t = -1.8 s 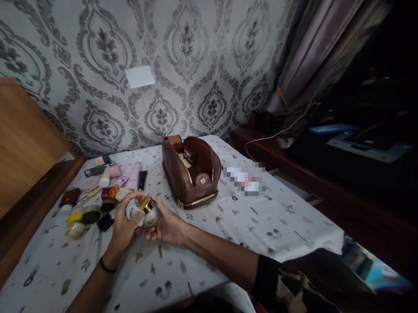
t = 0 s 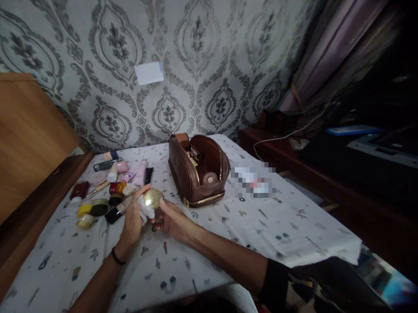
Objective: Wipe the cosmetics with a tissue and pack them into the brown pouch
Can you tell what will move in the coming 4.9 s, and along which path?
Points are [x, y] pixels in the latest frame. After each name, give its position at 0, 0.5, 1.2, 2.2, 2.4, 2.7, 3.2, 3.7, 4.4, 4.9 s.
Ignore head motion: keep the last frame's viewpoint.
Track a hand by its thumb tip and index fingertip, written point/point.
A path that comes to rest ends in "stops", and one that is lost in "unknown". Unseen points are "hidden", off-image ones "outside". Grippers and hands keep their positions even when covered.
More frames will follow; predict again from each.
white tissue: [145, 210] [142, 215] [143, 215] [141, 210] [137, 207] [138, 206] [142, 206] [146, 207] [135, 205] [141, 206]
glass cream jar with gold lid: [152, 201] [153, 209] [153, 212] [151, 212] [149, 212] [147, 214] [151, 211] [158, 208] [149, 207] [151, 207]
left hand: [137, 201]/[150, 187] [140, 198]/[156, 198] [147, 197]/[155, 197] [144, 194]/[151, 193] [140, 193]/[145, 194] [143, 193]/[147, 193] [145, 195]/[147, 191] [150, 197]/[150, 188] [136, 193]/[140, 194] [143, 193]/[145, 188]
right hand: [161, 199]/[151, 204] [152, 212]/[148, 215] [154, 205]/[149, 209] [151, 208]/[149, 207] [147, 214]/[145, 207] [154, 203]/[151, 206] [146, 220]/[148, 204] [150, 219]/[156, 198] [144, 221]/[154, 199] [147, 220]/[153, 194]

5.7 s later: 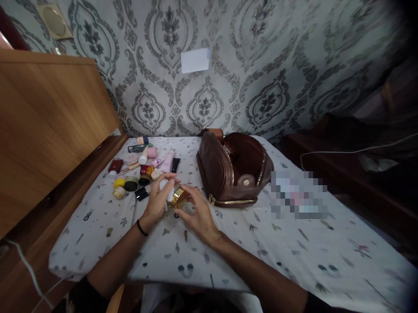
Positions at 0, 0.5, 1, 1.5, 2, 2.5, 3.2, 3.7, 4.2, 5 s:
white tissue: [167, 189] [172, 191] [170, 191] [167, 189] [171, 190] [173, 190] [167, 191] [166, 191] [173, 194] [162, 198]
left hand: [174, 180]/[175, 177] [180, 185]/[179, 174] [174, 179]/[178, 177] [172, 178]/[176, 179] [180, 184]/[178, 177] [184, 189]/[181, 176] [173, 179]/[179, 177] [174, 179]/[178, 182] [182, 185]/[184, 178] [169, 175]/[169, 185]
right hand: [175, 208]/[179, 186] [178, 201]/[183, 186] [174, 204]/[182, 186] [173, 208]/[179, 185] [175, 207]/[182, 184] [177, 202]/[181, 185] [178, 199]/[180, 186] [175, 205]/[182, 182] [179, 201]/[182, 181] [176, 207]/[179, 185]

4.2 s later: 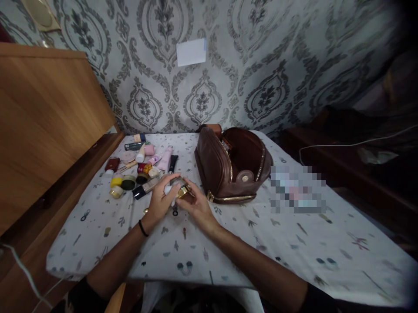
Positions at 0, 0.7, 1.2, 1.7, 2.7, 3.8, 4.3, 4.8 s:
white tissue: [170, 192] [159, 196] [167, 197] [171, 201] [170, 200] [176, 200] stops
glass cream jar with gold lid: [181, 190] [172, 194] [178, 184] [192, 175] [227, 154] [230, 165] stops
left hand: [179, 183]/[181, 175] [166, 173]/[166, 183] [164, 174]/[172, 176] [172, 182]/[174, 178] [179, 183]/[180, 184] [183, 187]/[183, 188] unknown
right hand: [177, 199]/[180, 179] [173, 206]/[177, 183] [184, 193]/[184, 181] [192, 188]/[200, 161] [231, 160]/[232, 154] [238, 177]/[232, 168] [228, 170]/[229, 166] [228, 144]/[232, 148]

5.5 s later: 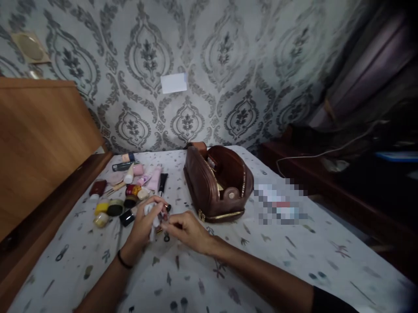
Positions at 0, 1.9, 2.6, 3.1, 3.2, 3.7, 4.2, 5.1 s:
white tissue: [152, 219] hidden [161, 206] [180, 222] [179, 222] [160, 216] [167, 222] [153, 209]
round pink compact with rose-gold rim: [115, 178] hidden [165, 201] [165, 210] [165, 212] [165, 222] [172, 221] [164, 223]
right hand: [160, 224]/[176, 235] [162, 217]/[171, 227] [173, 197]/[162, 200] [175, 201]/[164, 203] [173, 202]/[163, 204] [164, 231]/[158, 203] [174, 204]/[164, 214] [172, 217]/[165, 216]

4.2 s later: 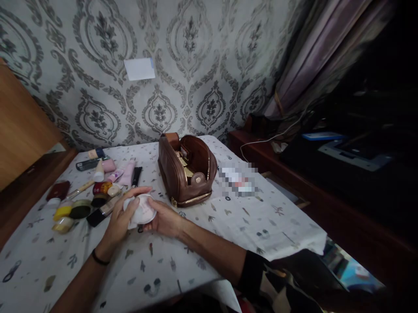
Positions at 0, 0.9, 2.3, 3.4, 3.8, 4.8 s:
white tissue: [137, 212] [122, 203] [124, 203] [126, 206] [126, 208] [131, 211]
round pink compact with rose-gold rim: [144, 211] [137, 215] [137, 209] [139, 208] [138, 210] [139, 220]
left hand: [139, 196]/[146, 191] [134, 193]/[136, 193] [136, 193]/[140, 193] [135, 194]/[140, 192] [133, 193]/[136, 193] [125, 191]/[140, 193]
right hand: [145, 195]/[136, 206] [142, 207]/[138, 207] [145, 201]/[142, 204] [140, 210]/[142, 203] [131, 224]/[135, 207] [127, 239]/[132, 207]

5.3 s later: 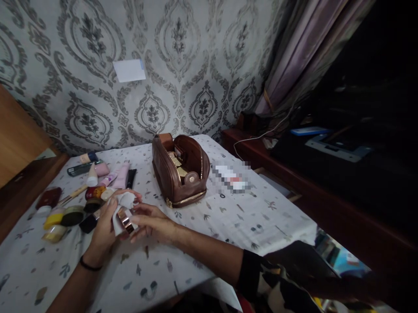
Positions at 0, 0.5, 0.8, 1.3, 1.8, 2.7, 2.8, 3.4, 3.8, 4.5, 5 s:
white tissue: [122, 211] [127, 198] [130, 192] [132, 192] [140, 197] [124, 195] [124, 195] [121, 192] [119, 194] [122, 196] [130, 199]
round pink compact with rose-gold rim: [127, 221] [136, 205] [139, 199] [139, 200] [136, 208] [136, 199] [136, 199] [136, 196] [135, 200] [137, 199] [140, 200]
right hand: [132, 220]/[126, 212] [142, 197]/[132, 202] [146, 194]/[138, 196] [146, 195]/[138, 198] [144, 198]/[137, 204] [145, 196]/[139, 198] [144, 198]/[140, 198] [149, 188]/[140, 197] [143, 196]/[142, 197] [143, 196]/[144, 199] [142, 197]/[141, 203]

